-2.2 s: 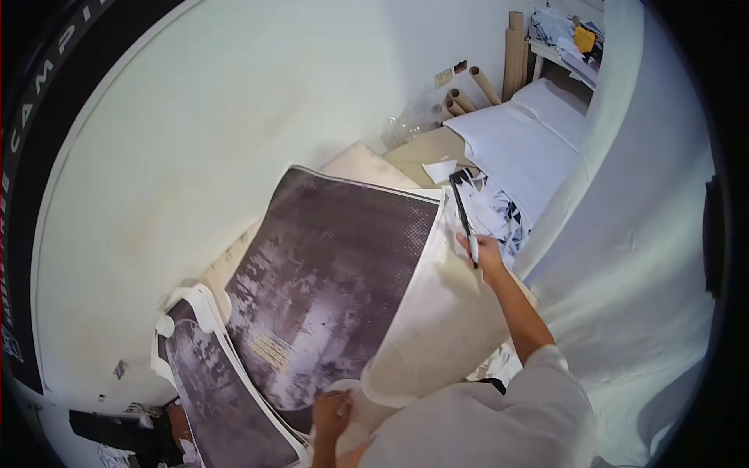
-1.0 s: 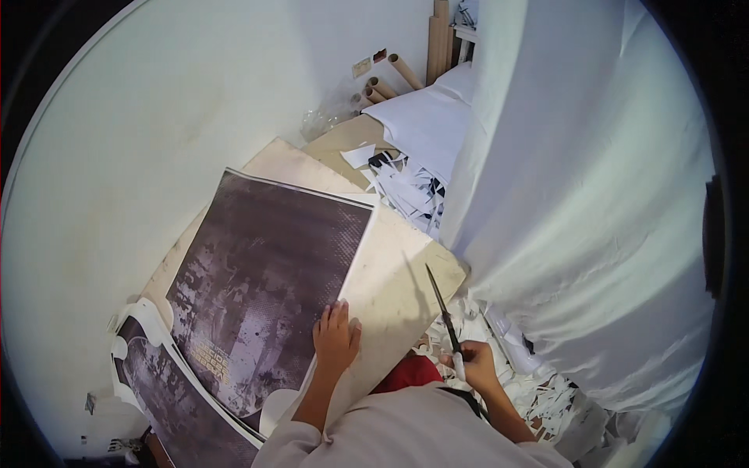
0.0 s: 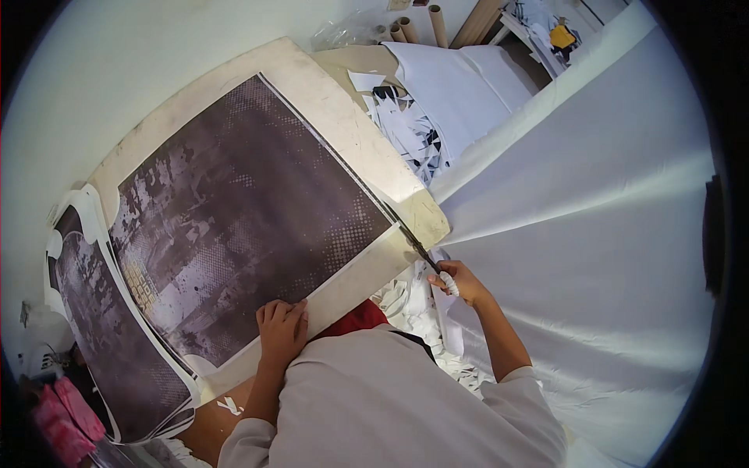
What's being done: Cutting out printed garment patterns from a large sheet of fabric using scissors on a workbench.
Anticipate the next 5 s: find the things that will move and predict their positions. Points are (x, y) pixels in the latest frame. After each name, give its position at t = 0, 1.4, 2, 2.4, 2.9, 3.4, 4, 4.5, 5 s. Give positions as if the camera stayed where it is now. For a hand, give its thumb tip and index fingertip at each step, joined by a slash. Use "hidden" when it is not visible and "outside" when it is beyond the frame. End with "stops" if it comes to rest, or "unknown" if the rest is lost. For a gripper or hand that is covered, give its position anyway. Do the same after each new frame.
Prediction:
large black scissors: (424, 254) (410, 226) (407, 215) (402, 214) (426, 240) (402, 336) (400, 324) (313, 307) (324, 306)
printed shirt panel with yellow lettering: (240, 220) (236, 222) (238, 221) (234, 223) (236, 216) (283, 147) (442, 134) stops
printed shirt panel with small white logo: (108, 333) (108, 333) (108, 333) (108, 333) (108, 333) (108, 333) (108, 333) (92, 347) (90, 359)
left hand: (303, 315)/(303, 302) (309, 316)/(310, 302) (310, 315)/(311, 300) (308, 315)/(310, 302) (234, 319)/(213, 308) (328, 214)/(312, 192) (206, 288)/(190, 275) (164, 341)/(159, 336) (177, 329)/(176, 328)
right hand: (424, 278)/(434, 282) (414, 238)/(423, 249) (411, 226)/(423, 237) (405, 230)/(418, 237) (430, 265)/(441, 275) (395, 354)/(402, 365) (382, 352)/(391, 362) (312, 346)/(320, 348) (323, 341)/(324, 345)

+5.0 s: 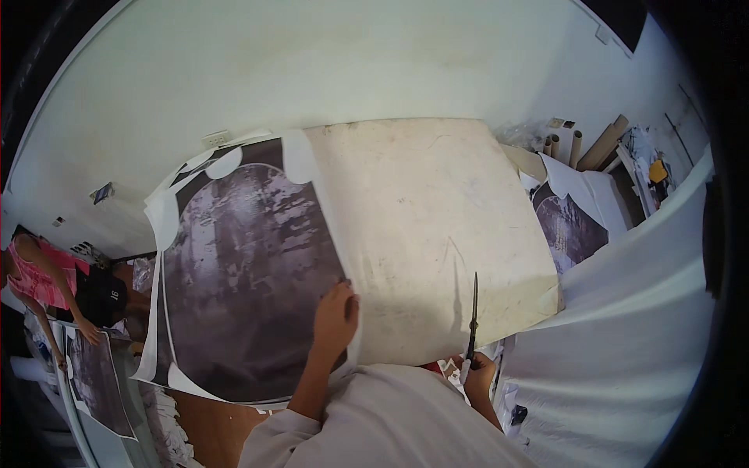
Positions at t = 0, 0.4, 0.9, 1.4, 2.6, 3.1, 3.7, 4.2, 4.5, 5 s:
large black scissors: (473, 328) (487, 326) (508, 289) (503, 272) (485, 245) (483, 231) (482, 223) (483, 214) (489, 210) (490, 206)
printed shirt panel with small white logo: (252, 269) (372, 235) (428, 219) (444, 210) (460, 200) (471, 198) (476, 196) (481, 195) (484, 194) (495, 194)
left hand: (354, 298)/(351, 297) (425, 328)/(425, 321) (430, 330)/(427, 320) (486, 280)/(484, 259) (470, 271)/(466, 251) (469, 265)/(465, 252) (467, 263)/(459, 248) (467, 269)/(458, 252) stops
right hand: (459, 358)/(459, 362) (477, 351)/(475, 358) (505, 304)/(506, 317) (501, 288)/(506, 300) (479, 250)/(476, 263) (476, 232)/(469, 248) (475, 219)/(469, 234) (477, 208)/(469, 221) (484, 204)/(476, 219) (487, 199)/(478, 211)

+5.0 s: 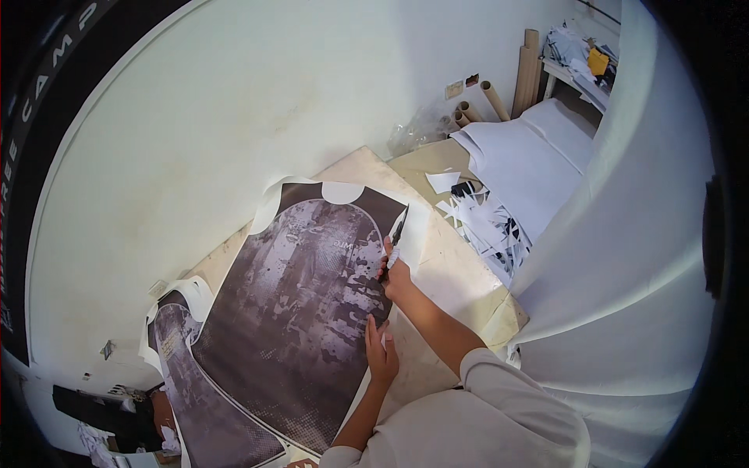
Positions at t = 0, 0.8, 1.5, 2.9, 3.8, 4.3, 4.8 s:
large black scissors: (394, 242) (435, 266) (464, 255) hidden (479, 240) (479, 249) (479, 259)
printed shirt panel with small white logo: (300, 307) (244, 360) (253, 432) outside stops
left hand: (389, 334)/(371, 316) (408, 329)/(404, 323) (420, 338)/(418, 329) outside (387, 434)/(385, 431) (371, 414)/(361, 414) (415, 455)/(420, 458)
right hand: (386, 238)/(384, 255) (424, 280)/(437, 286) (463, 283)/(466, 277) (372, 316)/(371, 309) (469, 268)/(469, 262) (463, 256)/(465, 249) (398, 298)/(398, 286)

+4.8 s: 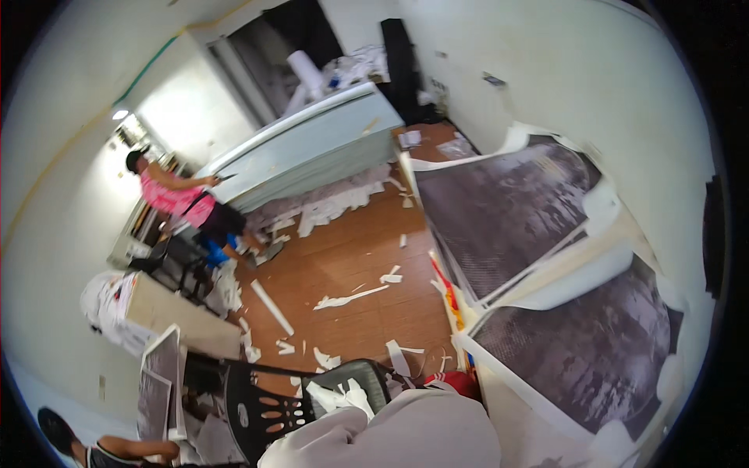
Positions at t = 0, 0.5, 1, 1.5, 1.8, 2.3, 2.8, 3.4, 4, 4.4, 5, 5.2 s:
large black scissors: outside outside (572, 466) outside outside outside outside outside (589, 467) (595, 424) (589, 428) (591, 434)
printed shirt panel with small white logo: (585, 349) (594, 315) (575, 317) (597, 351) (597, 351) (597, 351) (597, 351) (605, 351) (597, 306) (601, 309) (606, 320) (606, 320)
left hand: (358, 393)/(352, 396) (407, 293)/(411, 304) (415, 341)/(414, 348) (448, 365)/(441, 364) (449, 363)/(445, 362) (457, 361)/(455, 357) (459, 366)/(458, 362) (489, 397)/(511, 378) (511, 410)/(523, 381) (529, 400)/(535, 376) (422, 404)/(424, 394) (421, 396)/(421, 390)
right hand: (578, 400)/(584, 399) (546, 458)/(535, 464) (549, 454)/(543, 458) (557, 460)/(552, 463) (557, 462)/(552, 465) (554, 466)/(556, 466) (560, 463)/(557, 464) (562, 466)/(561, 467) (571, 460)/(570, 463) (568, 436)/(571, 438) (567, 431)/(575, 439) (568, 436)/(575, 444)

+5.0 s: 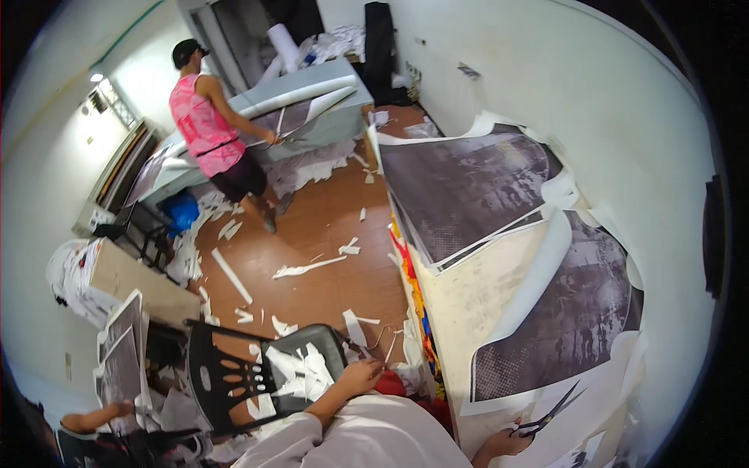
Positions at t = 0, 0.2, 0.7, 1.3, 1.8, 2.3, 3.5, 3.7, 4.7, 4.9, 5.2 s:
large black scissors: (544, 420) (546, 426) (547, 429) (548, 431) (534, 439) (527, 427) (533, 407) (530, 405) (526, 427) (540, 424) (535, 433)
printed shirt panel with small white logo: (570, 316) (570, 316) (570, 316) (570, 316) (570, 316) (546, 312) (560, 320) (557, 319) (537, 326) (540, 316) (539, 327)
left hand: (383, 374)/(385, 365) (382, 366)/(382, 360) (338, 372)/(337, 367) (340, 366)/(340, 361) (449, 360)/(465, 346) (438, 373)/(462, 343) (458, 375)/(464, 367) (463, 365)/(471, 349) (456, 325)/(460, 304) (459, 324)/(462, 305) (456, 332)/(459, 317)
right hand: (522, 420)/(530, 430) (523, 426)/(530, 434) (524, 428)/(530, 438) (524, 432)/(532, 443) (506, 446)/(519, 447) (492, 437)/(512, 441) (507, 415)/(528, 430) (505, 414)/(528, 424) (505, 430)/(528, 435) (515, 430)/(536, 436) (510, 437)/(530, 445)

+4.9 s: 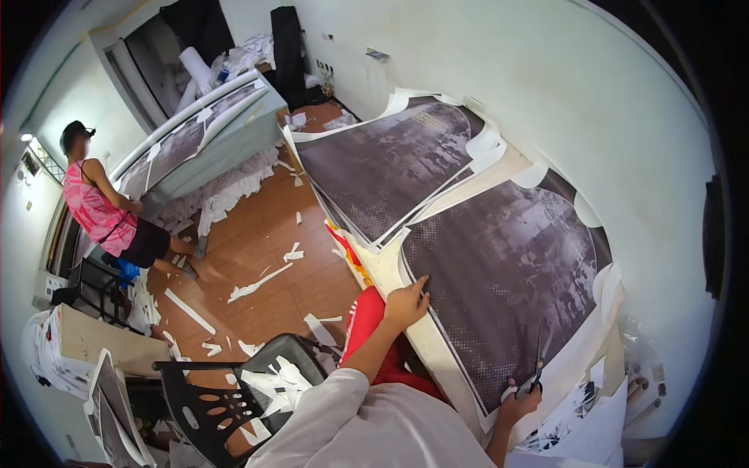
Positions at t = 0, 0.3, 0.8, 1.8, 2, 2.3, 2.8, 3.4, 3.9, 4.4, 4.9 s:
large black scissors: (536, 372) (534, 382) (540, 384) (527, 377) (526, 389) (495, 425) (432, 456) (434, 444) (443, 439) (457, 434) (466, 428)
printed shirt panel with small white logo: (506, 271) (507, 281) (507, 279) (503, 281) (502, 279) (504, 283) (521, 300) (516, 296) (512, 296) (512, 291) (510, 290)
left hand: (426, 296)/(425, 277) (425, 304)/(425, 289) (428, 304)/(428, 291) (401, 298)/(402, 285) (399, 296)/(401, 282) (395, 302)/(396, 286) (444, 410)/(464, 405) (443, 404)/(465, 399) (446, 412)/(470, 408) stops
right hand: (513, 385)/(536, 385) (511, 392)/(533, 395) (515, 394)/(536, 399) (497, 391)/(518, 396) (495, 405)/(513, 409) (468, 438)/(473, 442) outside (404, 456)/(401, 461) (420, 445)/(411, 453) (433, 442)/(422, 452) (443, 436)/(433, 446)

